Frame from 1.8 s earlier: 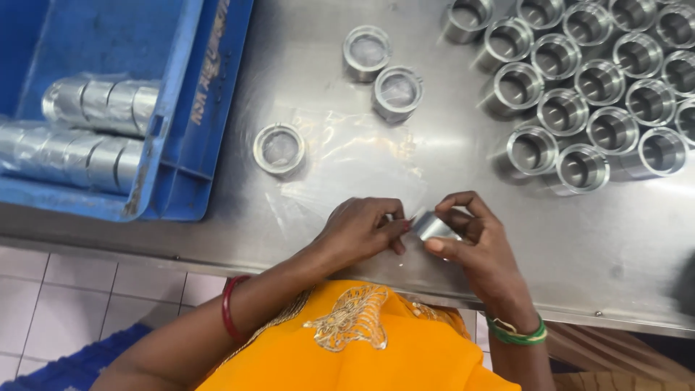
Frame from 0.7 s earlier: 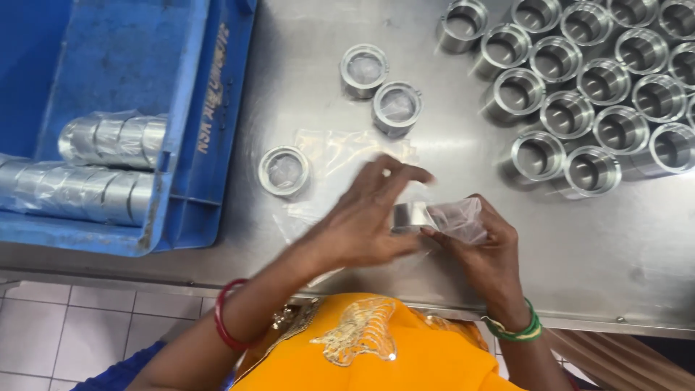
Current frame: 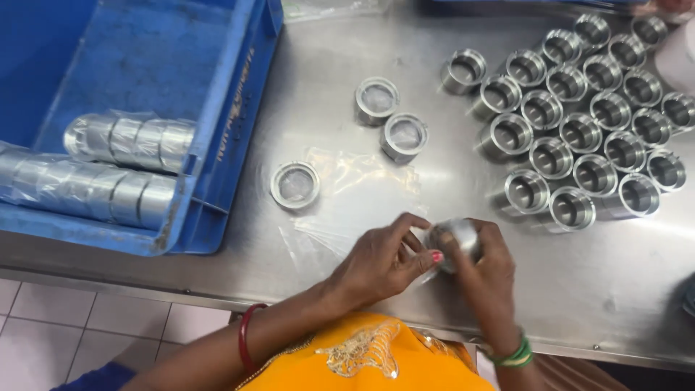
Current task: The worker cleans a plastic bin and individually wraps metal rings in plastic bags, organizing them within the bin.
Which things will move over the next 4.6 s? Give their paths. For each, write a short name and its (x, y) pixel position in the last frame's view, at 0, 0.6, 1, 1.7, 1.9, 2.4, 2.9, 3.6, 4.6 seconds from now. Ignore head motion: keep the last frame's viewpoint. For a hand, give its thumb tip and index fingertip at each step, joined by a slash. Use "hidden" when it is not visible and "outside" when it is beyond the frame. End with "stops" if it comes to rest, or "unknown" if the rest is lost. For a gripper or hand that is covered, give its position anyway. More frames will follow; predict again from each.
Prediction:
metal ring: (454, 241) (431, 168) stops
metal ring: (526, 192) (510, 221) (499, 242) (497, 244) (497, 244) hidden hidden (508, 244) (425, 249)
small clear plastic bag: hidden (381, 254) (382, 248) (387, 240) (359, 258) (367, 250) (373, 275) (409, 257) (417, 266)
left hand: (430, 258)/(427, 233) (398, 241)/(380, 204) (375, 219)/(375, 201) (369, 223)/(362, 213) (351, 211)/(335, 210) (360, 173)/(364, 171) (374, 207)/(382, 197) (406, 282)/(397, 272) (416, 242)/(405, 234)
right hand: (443, 241)/(460, 224) (459, 168)/(465, 162) (467, 241)/(485, 213) (400, 207)/(396, 193) (363, 181)/(370, 202) (366, 145)/(374, 158) (358, 151)/(382, 193) (493, 243)/(508, 228) (433, 235)/(453, 228)

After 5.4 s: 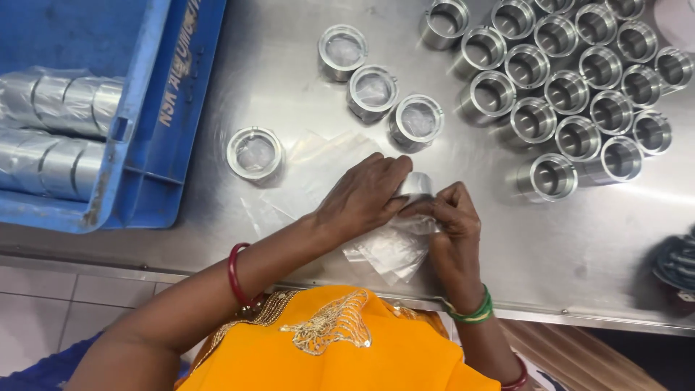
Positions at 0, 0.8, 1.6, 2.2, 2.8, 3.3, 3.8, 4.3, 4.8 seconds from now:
metal ring: (414, 187) (469, 171) (436, 133) stops
metal ring: (549, 177) (549, 177) (496, 208) (460, 206) (431, 204) (491, 215) (473, 138) (491, 144) (491, 144)
metal ring: (533, 121) (533, 121) (533, 121) (533, 121) (533, 121) (533, 121) (529, 154) (525, 183) (425, 244)
small clear plastic bag: (415, 219) (469, 171) hidden hidden hidden hidden hidden hidden hidden
small clear plastic bag: hidden hidden (416, 233) (431, 232) (432, 229) (483, 215) (471, 139) hidden hidden
left hand: (404, 202)/(400, 177) (434, 246)/(440, 232) (414, 225)/(407, 223) (433, 210)/(428, 195) (411, 213)/(420, 189) (423, 256)/(429, 218) (410, 251)/(410, 228) (417, 248)/(411, 241) (401, 233)/(397, 228)
right hand: (430, 233)/(409, 220) (485, 159)/(491, 155) (472, 208)/(512, 157) (416, 220)/(436, 191) (435, 238)/(429, 235) (496, 203)/(530, 188) (467, 117)/(489, 105) (490, 186)/(526, 141) (415, 248)/(442, 203)

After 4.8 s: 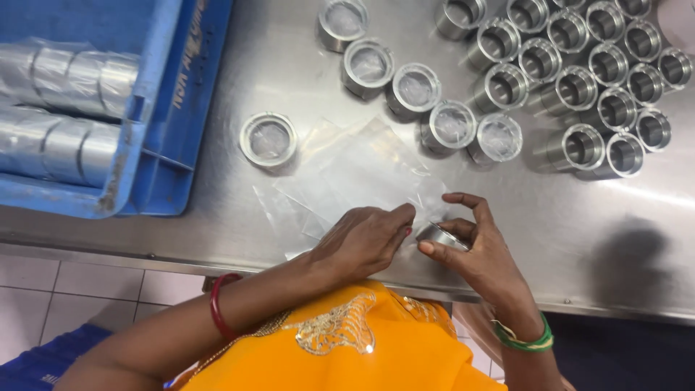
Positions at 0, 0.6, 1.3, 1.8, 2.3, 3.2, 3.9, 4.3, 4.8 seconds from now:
metal ring: (440, 238) (456, 229) (473, 221) (473, 142) (321, 1) (331, 4) stops
metal ring: (505, 86) (505, 86) (505, 86) (505, 86) (505, 86) (510, 187) (419, 211) (417, 197) (416, 180)
small clear plastic bag: (418, 223) (443, 223) (472, 223) (476, 141) (326, 2) hidden hidden hidden hidden
small clear plastic bag: hidden hidden hidden hidden (400, 212) (401, 218) (391, 223) (403, 216) (418, 207)
left hand: (409, 227)/(405, 221) (460, 223)/(447, 209) (471, 247)/(461, 205) (425, 241)/(430, 223) (397, 230)/(392, 225) (399, 205)/(397, 202) (395, 202)/(387, 196) (436, 197)/(432, 181) (406, 198)/(406, 161)
right hand: (424, 242)/(450, 198) (412, 230)/(434, 204) (458, 250)/(473, 227) (486, 130)/(479, 132) outside (513, 163)/(518, 151) (415, 195)/(435, 176) (394, 206)/(422, 173) (418, 219)/(415, 209)

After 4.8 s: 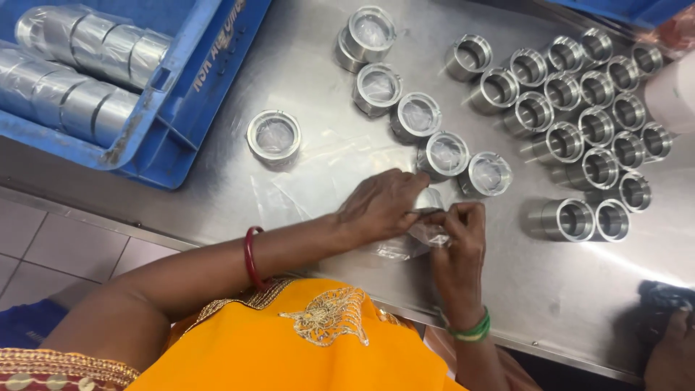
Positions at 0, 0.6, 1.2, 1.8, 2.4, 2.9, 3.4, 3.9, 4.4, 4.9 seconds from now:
metal ring: (428, 201) (407, 104) (351, 86) stops
metal ring: (497, 88) (497, 88) (495, 70) (512, 118) (468, 154) (427, 186) (437, 196) (406, 101) (413, 104) (413, 104)
metal ring: (470, 56) (470, 56) (470, 56) (470, 56) (470, 56) (470, 56) (470, 56) (470, 56) (467, 71) (425, 211)
small clear plastic bag: (428, 226) (408, 104) hidden hidden hidden hidden hidden hidden hidden hidden
small clear plastic bag: hidden hidden (384, 217) (390, 215) (412, 213) (432, 207) (425, 206) (430, 107) hidden hidden
left hand: (417, 216)/(421, 182) (385, 273)/(408, 243) (380, 246)/(376, 242) (405, 213)/(396, 215) (427, 196)/(417, 186) (391, 201)/(396, 172) (432, 226)/(422, 188) (395, 229)/(402, 218) (389, 229)/(381, 209) (383, 222)/(384, 198)
right hand: (426, 237)/(425, 227) (401, 82)/(411, 90) (464, 77)/(498, 42) (484, 138)/(520, 97) (421, 203)/(435, 187) (426, 213)/(422, 202) (428, 209)/(442, 182) (435, 93)/(448, 97) (444, 80)/(460, 54) (430, 219)/(438, 177)

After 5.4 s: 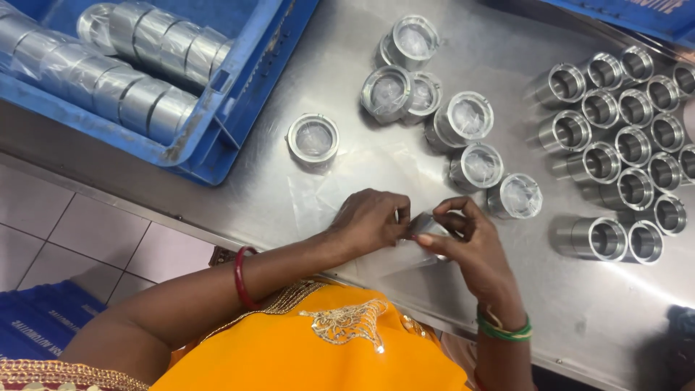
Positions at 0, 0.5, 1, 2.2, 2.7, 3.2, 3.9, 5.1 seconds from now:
metal ring: (443, 133) (443, 133) (443, 133) hidden (489, 150) (487, 156) (484, 164) hidden
metal ring: (478, 166) (478, 166) (478, 166) hidden (529, 154) (515, 176) (509, 190) outside
metal ring: (517, 197) (517, 197) (517, 197) (517, 197) (517, 197) (524, 191) (525, 202) outside
metal ring: (467, 116) (467, 116) (467, 116) hidden (484, 148) (481, 153) (477, 160) hidden
metal ring: (428, 228) (430, 222) (432, 217) hidden (513, 151) (506, 168) (500, 180) outside
small clear plastic bag: (400, 248) (425, 237) (458, 223) hidden hidden hidden hidden hidden
left hand: (413, 236)/(399, 229) (439, 225)/(428, 217) (407, 236)/(427, 189) (451, 154)/(500, 122) (483, 181)/(484, 121) (494, 208)/(522, 151) (463, 198)/(511, 136) outside
right hand: (429, 239)/(443, 211) (431, 225)/(457, 201) (450, 233)/(454, 218) (452, 184)/(496, 142) (498, 167)/(508, 126) (474, 212)/(540, 150) (481, 211)/(523, 156) outside

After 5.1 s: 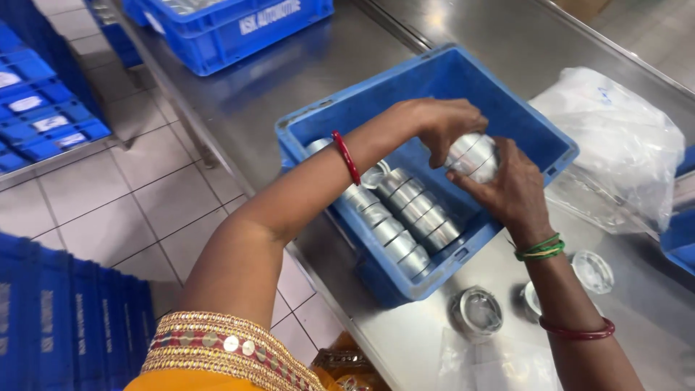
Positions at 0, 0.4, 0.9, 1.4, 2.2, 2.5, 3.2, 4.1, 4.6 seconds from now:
metal ring: (479, 162) (471, 180) (463, 200) stops
metal ring: (490, 169) (469, 219) (473, 210) stops
metal ring: (591, 272) (591, 272) (591, 272) (591, 272) (591, 272) (591, 272) (591, 272) (599, 307) (574, 298)
metal ring: (534, 299) (534, 299) (534, 299) (534, 299) (534, 299) (534, 299) (534, 299) (580, 350) outside
metal ring: (468, 153) (444, 194) (450, 188) stops
metal ring in clear plastic: (566, 266) (566, 266) (566, 266) (566, 266) (566, 266) (566, 266) hidden (573, 305) (551, 295)
metal ring in clear plastic: (588, 318) (588, 318) (588, 318) (588, 318) (588, 318) (588, 318) (588, 318) outside outside
left hand: (431, 165)/(468, 139) (439, 193)/(450, 185) (402, 147)/(401, 137) (383, 151)/(378, 141) (408, 187)/(381, 167) (403, 196)/(375, 169) (426, 142)/(391, 133) (599, 299)/(633, 299) (606, 303)/(625, 304)
right hand: (448, 178)/(489, 139) (453, 201)/(466, 178) (429, 150)/(435, 136) (441, 130)/(444, 126) (427, 159)/(432, 138) (421, 192)/(423, 165) (562, 291)/(575, 262) (558, 365)/(581, 333) outside

